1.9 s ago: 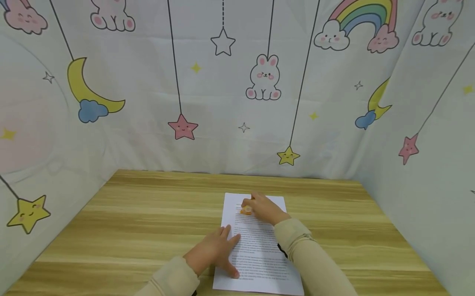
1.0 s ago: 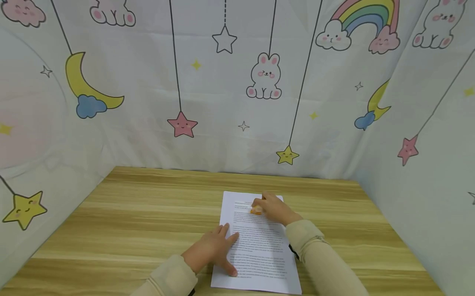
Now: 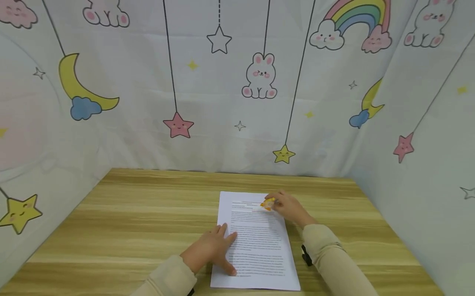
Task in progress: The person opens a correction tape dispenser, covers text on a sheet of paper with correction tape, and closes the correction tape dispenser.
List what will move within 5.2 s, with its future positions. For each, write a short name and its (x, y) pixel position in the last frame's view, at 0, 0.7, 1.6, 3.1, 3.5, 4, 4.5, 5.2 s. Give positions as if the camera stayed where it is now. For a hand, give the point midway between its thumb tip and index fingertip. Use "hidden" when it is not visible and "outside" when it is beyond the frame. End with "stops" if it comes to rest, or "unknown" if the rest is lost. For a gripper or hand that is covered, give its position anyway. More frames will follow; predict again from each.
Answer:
orange correction tape dispenser: (268, 204) (269, 209) (268, 209) (280, 210) (286, 209) (268, 208) (251, 209) (248, 210)
right hand: (264, 202) (265, 206) (264, 207) (275, 207) (281, 207) (263, 205) (248, 206) (244, 206)

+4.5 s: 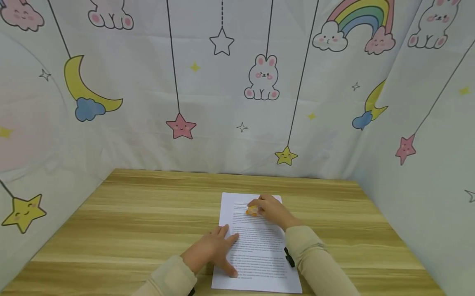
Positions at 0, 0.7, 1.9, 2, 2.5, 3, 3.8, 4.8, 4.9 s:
orange correction tape dispenser: (253, 210) (250, 212) (254, 212) (256, 212) (263, 212) (263, 209) (266, 212) (262, 214) (262, 214)
right hand: (250, 207) (246, 208) (251, 208) (252, 208) (259, 208) (260, 204) (261, 210) stops

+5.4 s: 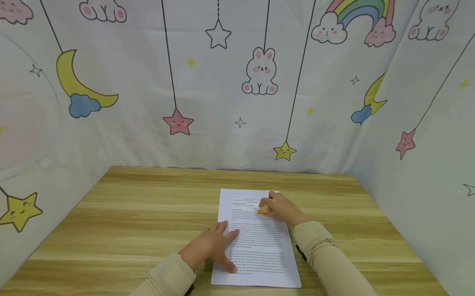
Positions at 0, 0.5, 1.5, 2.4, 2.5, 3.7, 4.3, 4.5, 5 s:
orange correction tape dispenser: (264, 210) (271, 210) (279, 208) (243, 207) (239, 207) (238, 210) (241, 210) (243, 210) (247, 210)
right hand: (260, 206) (266, 206) (274, 204) (239, 205) (235, 205) (234, 206) (236, 206) (237, 207) (242, 207)

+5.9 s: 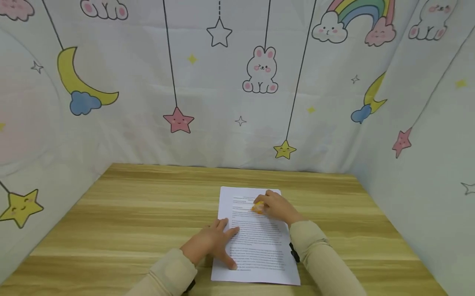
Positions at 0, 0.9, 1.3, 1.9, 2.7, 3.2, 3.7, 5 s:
orange correction tape dispenser: (259, 207) (268, 209) (268, 210) (272, 211) (281, 211) (290, 211) (279, 208) (239, 209)
right hand: (255, 204) (263, 206) (263, 206) (267, 207) (276, 208) (283, 207) (274, 206) (235, 206)

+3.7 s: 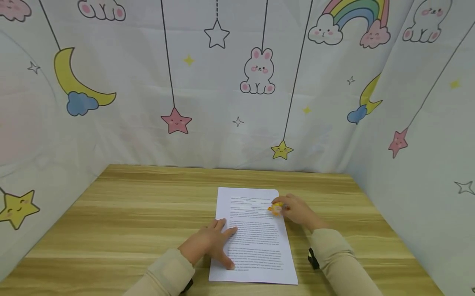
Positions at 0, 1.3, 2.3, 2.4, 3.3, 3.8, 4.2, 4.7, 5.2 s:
orange correction tape dispenser: (276, 208) (237, 210) (236, 210) (237, 210) (243, 210) (252, 211) (260, 212) (271, 210) (268, 212)
right hand: (272, 206) (233, 206) (233, 208) (233, 208) (239, 208) (248, 208) (254, 209) (268, 206) (263, 209)

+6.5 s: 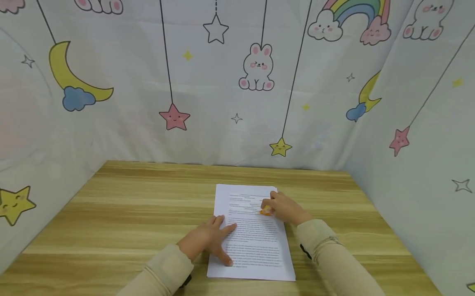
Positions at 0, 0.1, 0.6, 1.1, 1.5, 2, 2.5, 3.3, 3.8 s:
orange correction tape dispenser: (266, 210) (268, 210) (277, 211) (281, 212) (271, 209) (251, 209) (252, 211) (255, 211) (261, 211)
right hand: (262, 208) (263, 207) (273, 209) (276, 208) (265, 207) (248, 207) (248, 207) (250, 209) (256, 209)

